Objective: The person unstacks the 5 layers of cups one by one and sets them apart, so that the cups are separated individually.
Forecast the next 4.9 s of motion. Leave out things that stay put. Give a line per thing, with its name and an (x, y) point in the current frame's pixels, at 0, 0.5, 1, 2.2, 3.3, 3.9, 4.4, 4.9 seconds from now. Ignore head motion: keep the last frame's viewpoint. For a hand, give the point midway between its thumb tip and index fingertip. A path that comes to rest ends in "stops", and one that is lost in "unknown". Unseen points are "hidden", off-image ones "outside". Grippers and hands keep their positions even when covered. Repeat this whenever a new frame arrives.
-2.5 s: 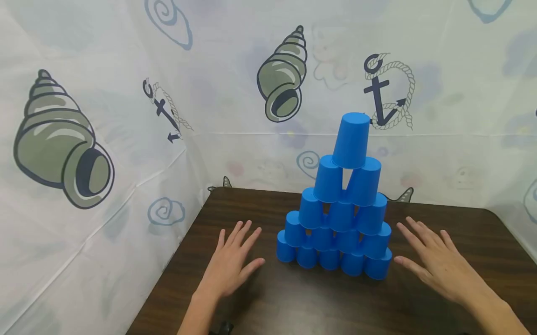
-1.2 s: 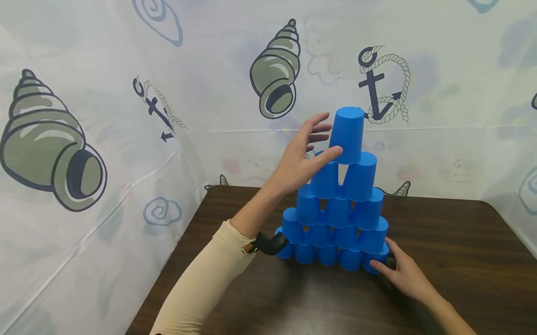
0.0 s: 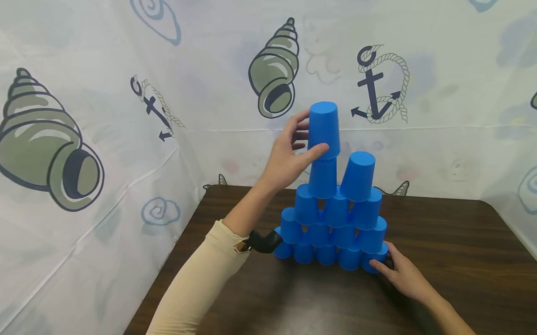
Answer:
blue plastic cup: (324, 130) (244, 160) (208, 208) (202, 219) stops
left hand: (311, 129) (235, 159) (198, 207) (192, 218) (192, 219) (185, 194) (268, 176) (310, 171)

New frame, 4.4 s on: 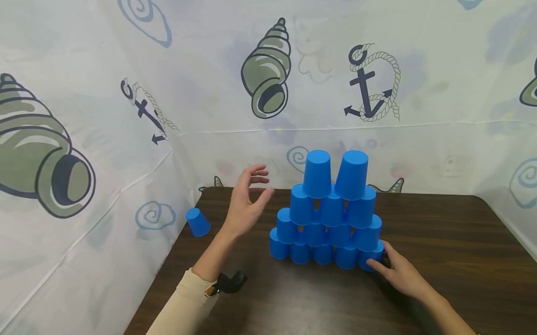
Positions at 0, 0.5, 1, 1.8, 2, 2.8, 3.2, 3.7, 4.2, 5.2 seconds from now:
blue plastic cup: (317, 174) (317, 174) (317, 172) (292, 171) (262, 177) (220, 218) (218, 223) stops
left hand: (262, 177) (304, 171) (308, 172) (280, 172) (253, 177) (212, 217) (209, 221) (208, 223) stops

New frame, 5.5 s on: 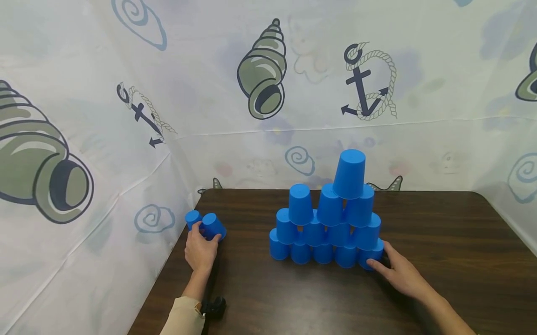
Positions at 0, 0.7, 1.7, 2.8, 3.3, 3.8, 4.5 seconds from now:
blue plastic cup: (350, 174) (350, 174) (350, 174) (350, 174) (350, 173) (350, 172) (282, 172)
left hand: (203, 227) (203, 228) (201, 234) (326, 175) (345, 170) (344, 170) (270, 171)

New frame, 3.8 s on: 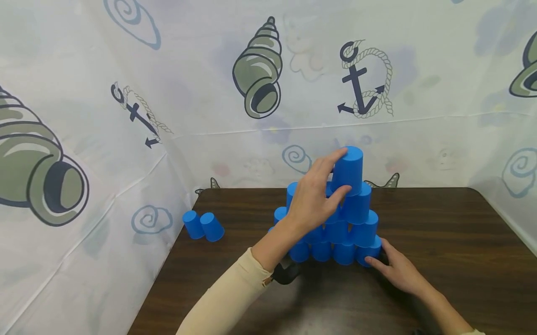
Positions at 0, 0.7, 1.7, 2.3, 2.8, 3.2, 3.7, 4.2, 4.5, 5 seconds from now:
blue plastic cup: (347, 170) (279, 171) (231, 225) (233, 228) (233, 227) (232, 227) (233, 227) (230, 223) stops
blue plastic cup: (291, 193) (291, 193) (291, 193) (291, 193) (291, 193) (291, 193) (291, 193) (291, 193) (291, 193) (303, 199)
left hand: (341, 168) (268, 170) (223, 223) (225, 226) (224, 226) (222, 225) (222, 225) (221, 219) (242, 201) (294, 196)

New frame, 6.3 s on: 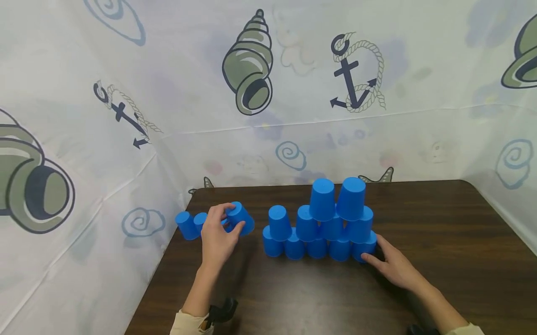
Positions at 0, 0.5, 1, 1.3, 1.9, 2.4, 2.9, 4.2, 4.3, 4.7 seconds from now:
blue plastic cup: (240, 218) (246, 227) (247, 228) (247, 228) stops
left hand: (232, 213) (241, 223) (243, 223) (243, 224) (239, 223) (238, 224) (237, 224) (292, 202) (299, 199) (317, 195)

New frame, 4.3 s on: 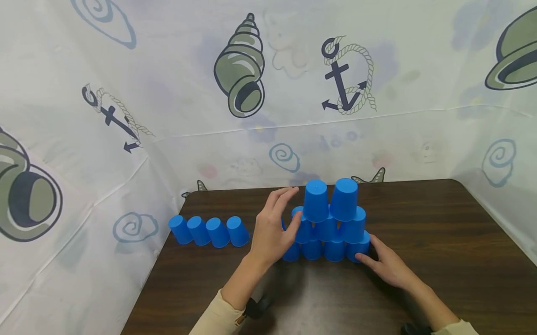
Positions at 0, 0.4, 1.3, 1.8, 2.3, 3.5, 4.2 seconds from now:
blue plastic cup: (315, 201) (316, 200) (311, 201) (243, 217) (175, 251) stops
left hand: (293, 200) (310, 196) (303, 199) (231, 218) (165, 246) (161, 247) (160, 246)

